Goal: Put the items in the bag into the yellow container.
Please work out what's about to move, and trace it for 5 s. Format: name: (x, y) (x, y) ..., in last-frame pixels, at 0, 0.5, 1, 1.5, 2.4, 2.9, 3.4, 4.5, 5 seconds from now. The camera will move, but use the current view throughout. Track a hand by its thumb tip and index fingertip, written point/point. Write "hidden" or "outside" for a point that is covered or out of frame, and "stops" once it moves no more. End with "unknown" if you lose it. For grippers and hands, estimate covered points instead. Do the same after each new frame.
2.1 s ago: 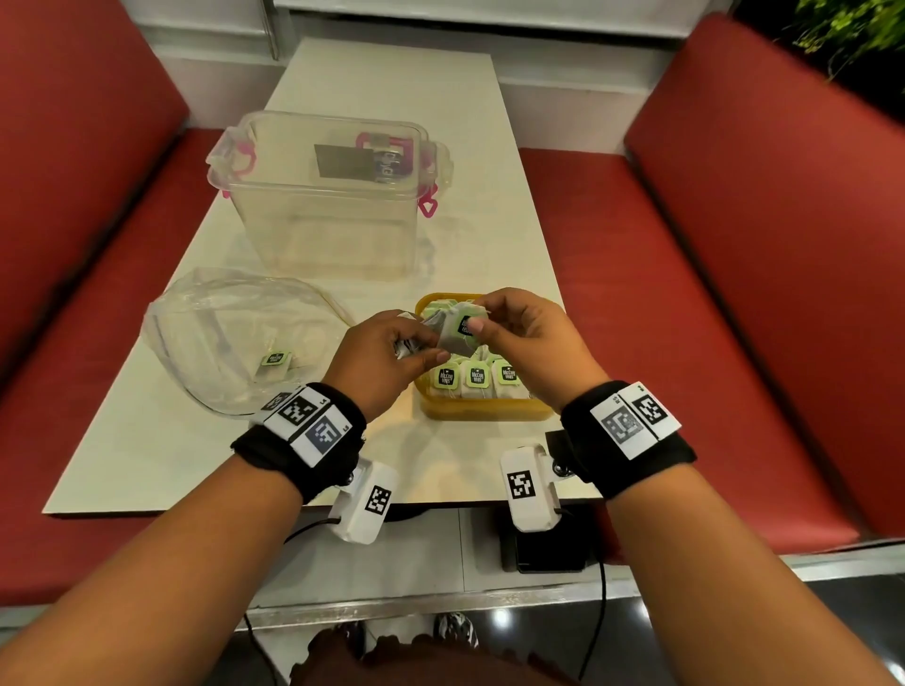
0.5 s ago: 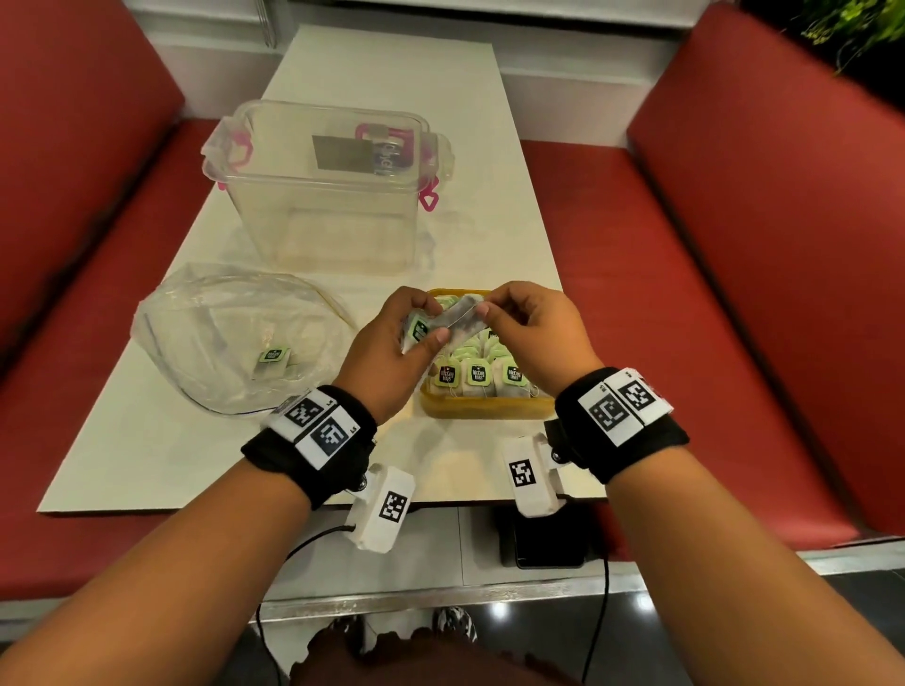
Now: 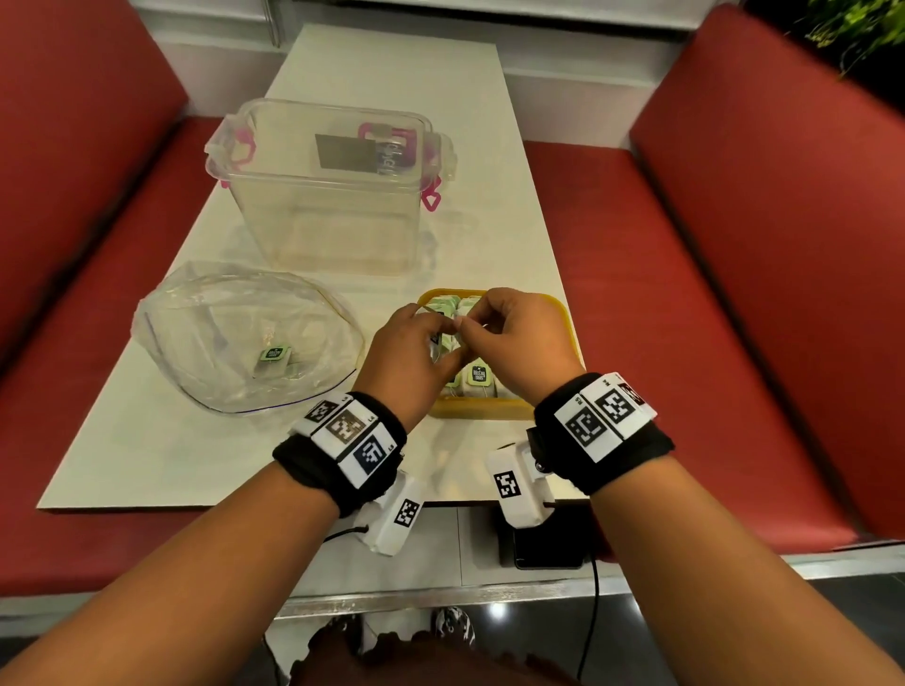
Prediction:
green-tagged tea bag: (452, 331) (465, 319) (475, 336) (477, 375) stops
green-tagged tea bag: hidden hidden hidden hidden (461, 330) (462, 346) (463, 342) (442, 375) (447, 376)
left hand: (473, 342)/(457, 327) (456, 322)/(462, 330) (457, 322)/(460, 327) (427, 333)/(436, 335) (439, 345)/(433, 335) (443, 329)/(443, 333) (449, 321)/(451, 322) (403, 313)/(414, 326) (408, 333)/(405, 286)
right hand: (461, 316)/(470, 331) (468, 316)/(469, 319) (474, 324)/(479, 332) (474, 371)/(486, 360) (477, 313)/(477, 319) (453, 323)/(458, 315) (457, 321)/(459, 330) (449, 373)/(459, 367) (446, 328)/(458, 330)

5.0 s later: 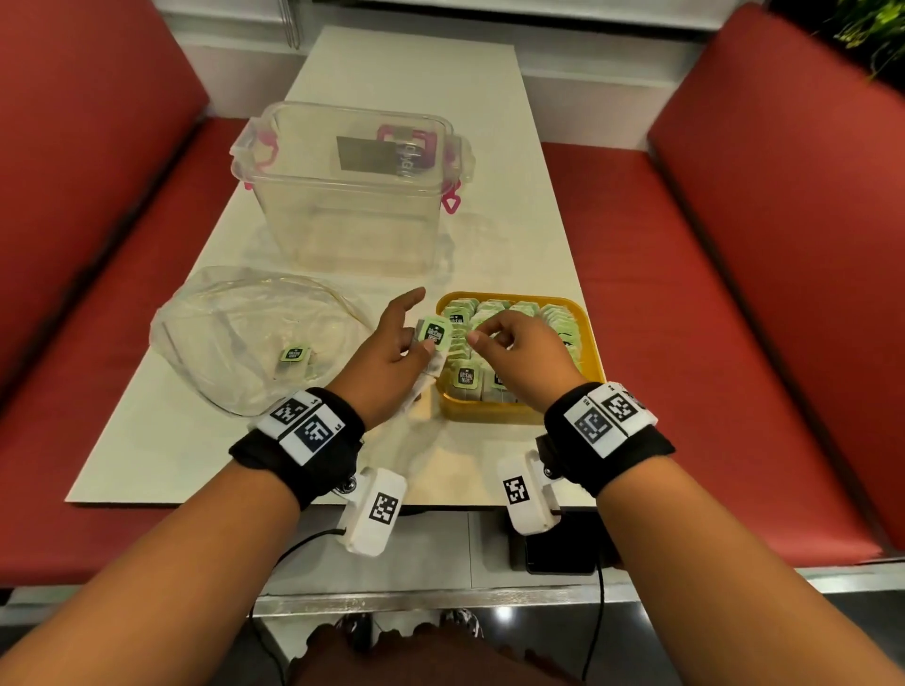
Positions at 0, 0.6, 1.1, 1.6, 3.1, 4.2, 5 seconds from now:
green-tagged tea bag: (433, 339) (468, 333) (483, 344) (571, 362) hidden hidden hidden
green-tagged tea bag: hidden hidden hidden hidden (455, 379) (493, 332) (465, 373)
left hand: (429, 336)/(426, 289) (454, 344)/(442, 334) (477, 340)/(469, 333) (489, 334)/(485, 340) (453, 322)/(461, 331) (481, 345)/(478, 334) (435, 363)/(427, 331)
right hand: (467, 332)/(478, 334) (491, 323)/(486, 324) (493, 326)/(491, 325) (580, 352)/(586, 357) (456, 384)/(452, 374) (509, 328)/(516, 327) (472, 363)/(476, 358)

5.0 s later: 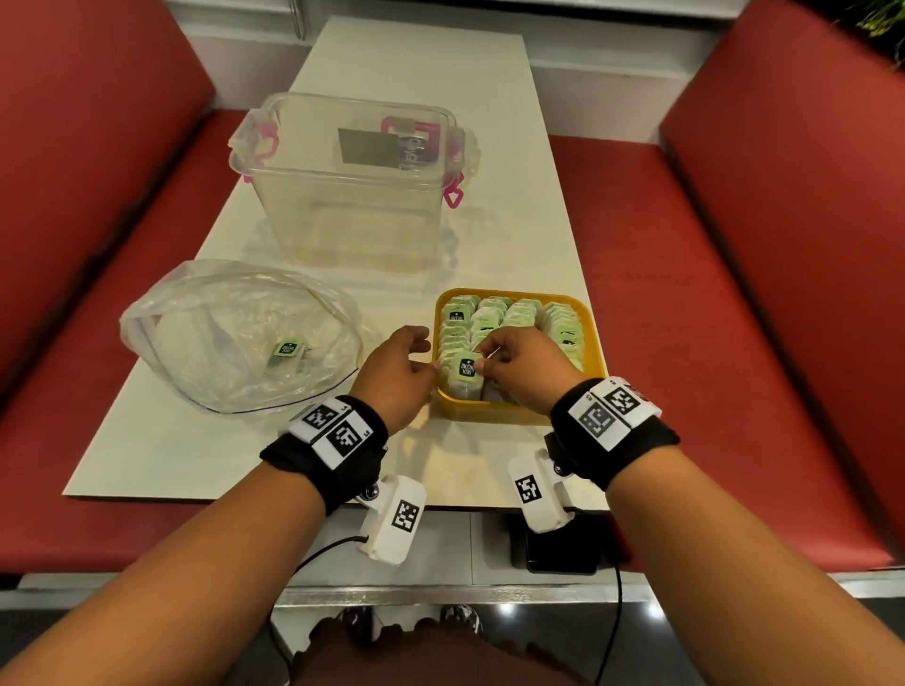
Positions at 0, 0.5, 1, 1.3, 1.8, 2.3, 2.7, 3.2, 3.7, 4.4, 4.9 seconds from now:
clear plastic bag: (240, 335) (240, 335) (240, 335) (268, 332) (287, 334) (301, 331) (309, 324) stops
green-tagged tea bag: hidden hidden hidden hidden hidden (288, 359) (308, 328) (389, 293) (432, 302) (500, 276) (486, 322)
green-tagged tea bag: (286, 354) (286, 354) (286, 354) (286, 354) (293, 365) (276, 355) (293, 312) (372, 269) (413, 268) (435, 309) (441, 298)
left hand: (434, 361)/(426, 328) (429, 327)/(432, 308) (230, 328)/(224, 327) (218, 351)/(224, 304) (229, 364)/(242, 295) (225, 355)/(241, 291) (236, 342)/(243, 285) (370, 277)/(385, 322) (413, 277)/(436, 272) (448, 313)/(437, 272) (479, 313)/(474, 315)
right hand: (471, 361)/(476, 357) (459, 348)/(466, 335) (307, 339)/(307, 344) (288, 336)/(278, 337) (310, 375)/(298, 360) (275, 349)/(302, 364) (312, 315)/(310, 321) (395, 281)/(386, 277) (450, 298)/(437, 283) (520, 277)/(527, 272) (485, 303)/(489, 299)

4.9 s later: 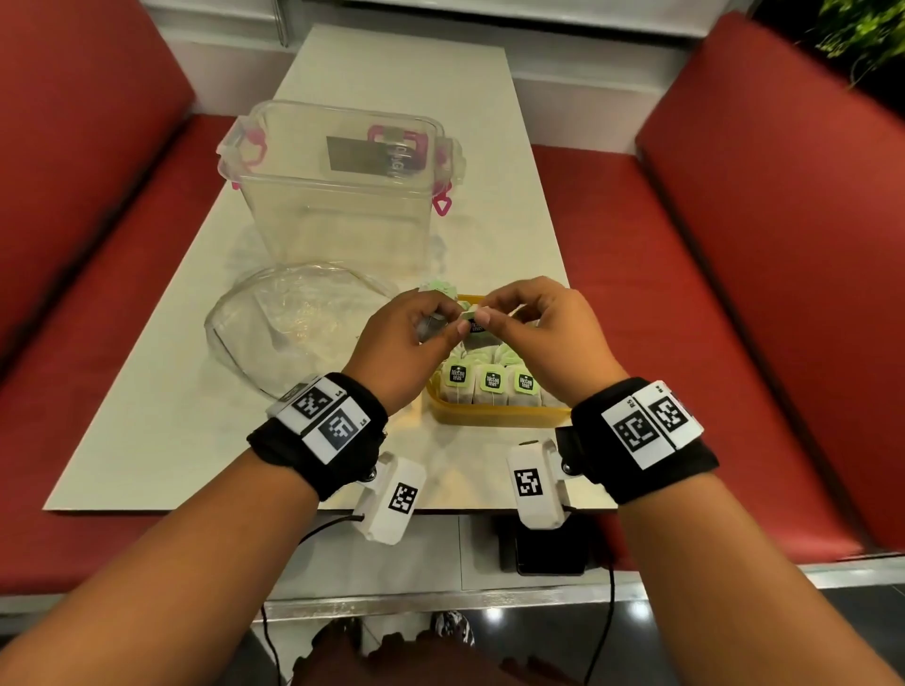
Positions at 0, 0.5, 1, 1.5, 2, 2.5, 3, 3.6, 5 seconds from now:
yellow container: (499, 366) (499, 366) (499, 366) (499, 366) (499, 366) (499, 366) (499, 366) (502, 361) (508, 348)
green-tagged tea bag: (479, 327) (494, 328) (564, 378) (556, 385) hidden hidden hidden hidden (540, 371)
green-tagged tea bag: (436, 304) (452, 314) (454, 346) (458, 330) (480, 337) (482, 349) (495, 360) (490, 376) (490, 376)
left hand: (473, 319)/(467, 320) (485, 343)/(476, 336) (478, 343)/(487, 350) (460, 345)/(465, 295) (493, 353)/(486, 312) (477, 329)/(476, 328) (471, 341)/(467, 318) (446, 370)/(444, 330) (290, 394)/(239, 274)
right hand: (478, 309)/(481, 305) (509, 316)/(508, 310) (571, 360)/(572, 366) (558, 390)/(561, 354) (498, 327)/(499, 330) (485, 329)/(488, 330) (503, 347)/(510, 356) (523, 364)/(555, 324) (347, 399)/(354, 291)

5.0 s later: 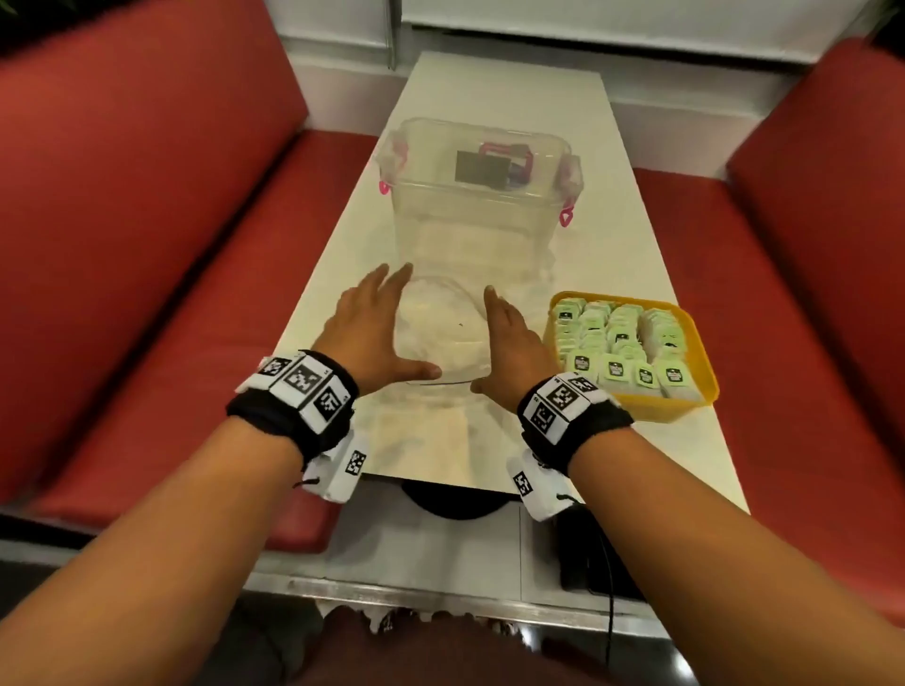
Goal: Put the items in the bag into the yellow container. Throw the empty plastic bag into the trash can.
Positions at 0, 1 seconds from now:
clear plastic bag: (440, 330) (520, 260)
left hand: (440, 376)/(403, 266) (492, 290)/(508, 251)
right hand: (475, 388)/(492, 289) (543, 275)/(538, 254)

